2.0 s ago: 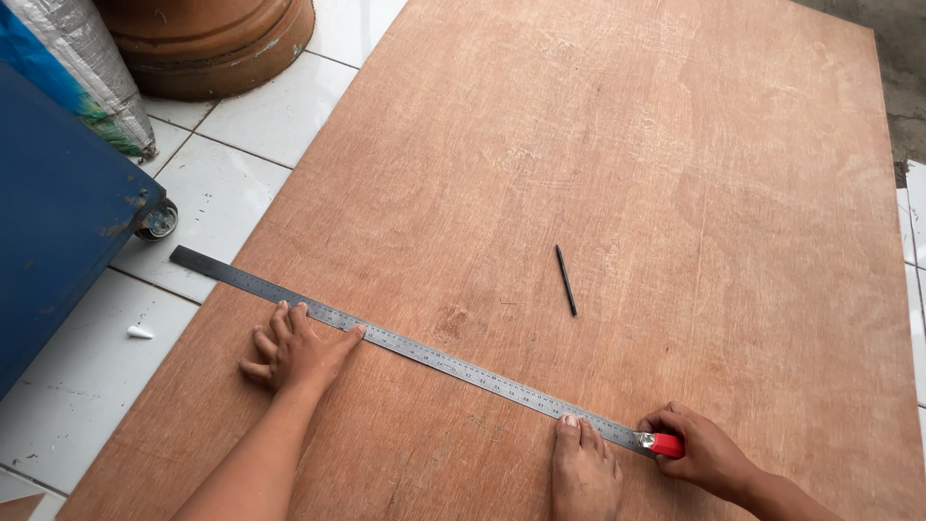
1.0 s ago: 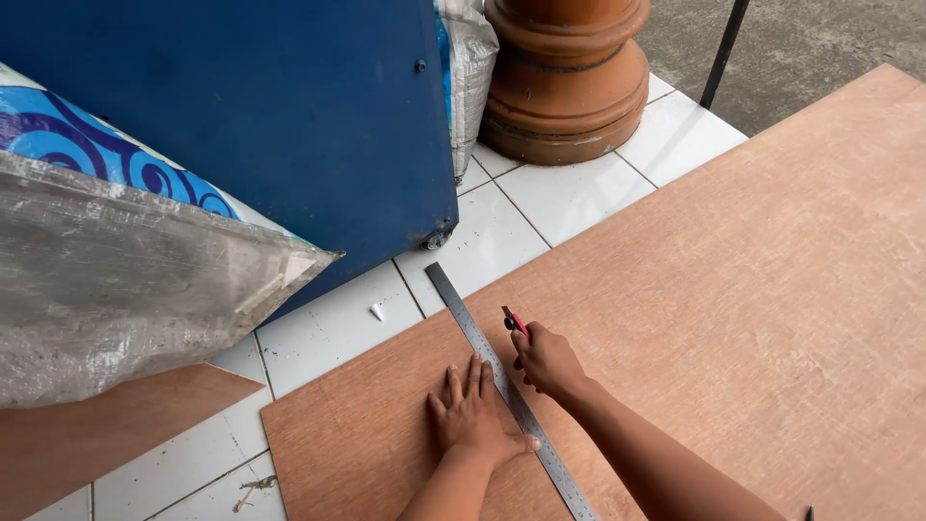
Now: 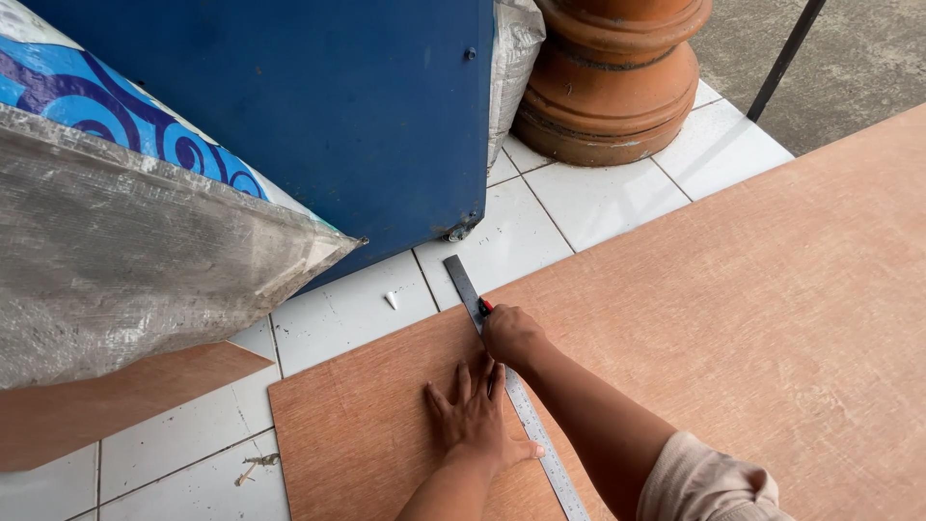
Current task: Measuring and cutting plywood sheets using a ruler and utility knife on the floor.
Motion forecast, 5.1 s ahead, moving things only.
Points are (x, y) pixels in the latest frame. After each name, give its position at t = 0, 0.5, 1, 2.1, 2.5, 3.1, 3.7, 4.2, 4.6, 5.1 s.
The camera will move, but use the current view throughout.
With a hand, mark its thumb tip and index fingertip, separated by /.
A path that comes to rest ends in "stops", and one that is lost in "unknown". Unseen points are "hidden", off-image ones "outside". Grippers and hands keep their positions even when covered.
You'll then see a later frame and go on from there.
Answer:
long steel ruler: (524, 408) (534, 426) (547, 460) (541, 448) (546, 447) (554, 471) (570, 502) (562, 496) (552, 480) (548, 474)
red utility knife: (488, 308) (514, 351) (553, 428) (525, 369) (529, 370) (556, 428) outside outside outside outside
left hand: (544, 455)/(499, 362) (542, 454)/(499, 362) (545, 455)/(502, 371) (542, 454)/(501, 370) (541, 453)/(502, 372) (548, 456)/(504, 375) (546, 462)/(506, 380) (551, 466)/(502, 372) (550, 462)/(500, 368) (550, 460)/(498, 365)
right hand: (494, 335)/(500, 339) (511, 368)/(522, 382) (564, 468)/(570, 468) (520, 378)/(528, 389) (524, 396)/(532, 403) (556, 444)/(567, 462) outside outside outside outside

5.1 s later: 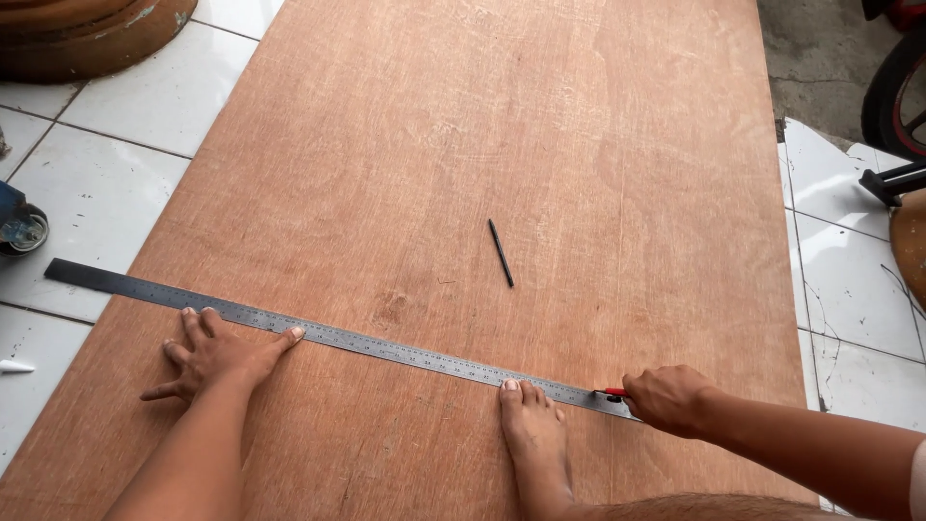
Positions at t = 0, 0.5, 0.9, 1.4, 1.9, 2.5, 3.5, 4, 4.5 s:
long steel ruler: (342, 339) (338, 365) (249, 419) (160, 414) (144, 413) (218, 417) stops
red utility knife: (618, 392) (502, 350) (325, 298) (133, 278) (135, 272) (268, 303) (265, 298) (256, 301) (232, 294)
left hand: (307, 328)/(202, 306) (295, 380)/(266, 335) (259, 469)/(212, 429) (234, 450)/(203, 432) (215, 455)/(198, 433) (250, 469)/(190, 435) stops
right hand: (622, 395)/(648, 403) (498, 358)/(517, 373) (325, 312)/(339, 326) (141, 285)/(172, 295) (141, 281)/(174, 287) (276, 307)/(301, 318) (272, 309)/(298, 320) (258, 310)/(284, 313) (234, 303)/(269, 307)

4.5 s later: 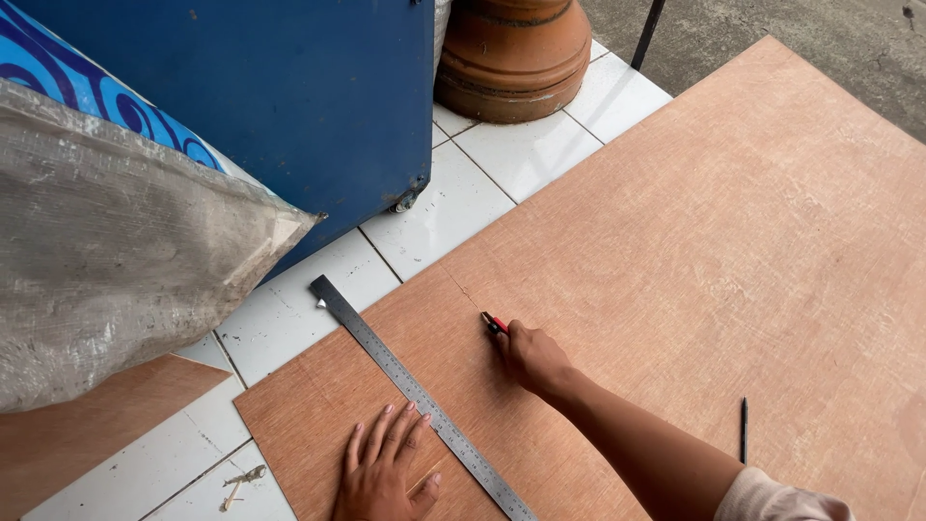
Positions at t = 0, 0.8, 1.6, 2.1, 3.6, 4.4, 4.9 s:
red utility knife: (499, 324) (498, 326) (620, 461) (616, 463) outside outside outside
left hand: (437, 477)/(426, 416) (435, 478)/(425, 416) (452, 502)/(424, 416) outside/(420, 415) outside outside outside/(646, 480)
right hand: (499, 333)/(516, 351) (497, 332)/(512, 353) (618, 470)/(637, 493) (631, 490)/(640, 500) outside outside outside

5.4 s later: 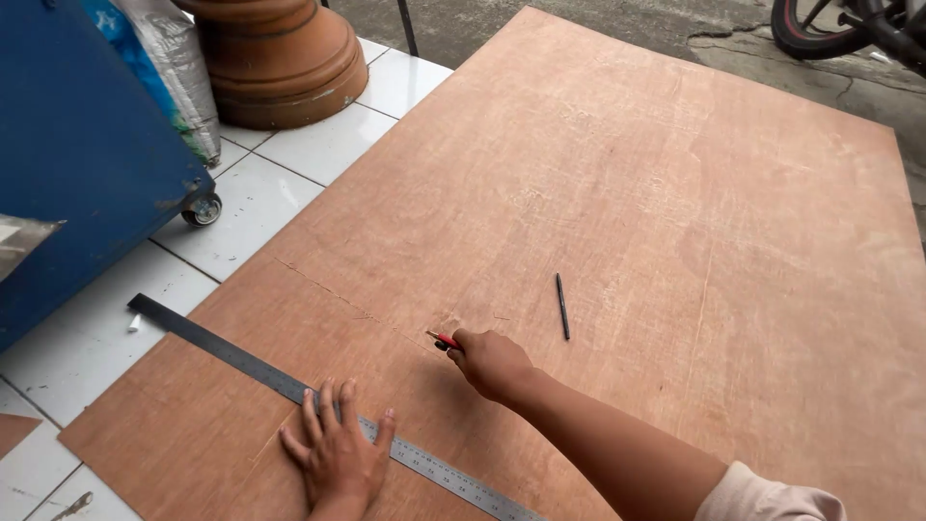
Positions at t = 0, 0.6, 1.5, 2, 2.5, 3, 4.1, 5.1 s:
red utility knife: (449, 342) (400, 333) (687, 507) outside (813, 455) (432, 321) (381, 276) (391, 281)
left hand: (391, 415)/(352, 385) (395, 415)/(348, 386) (600, 461)/(590, 412) (608, 517)/(619, 430) (478, 361)/(457, 322) (435, 343)/(390, 315) (393, 330)/(334, 334) (431, 344)/(356, 336)
right hand: (458, 349)/(472, 363) (401, 343)/(431, 354) (707, 518)/outside outside (821, 463)/(829, 466) (436, 324)/(437, 313) (399, 284)/(373, 266) (403, 282)/(375, 272)

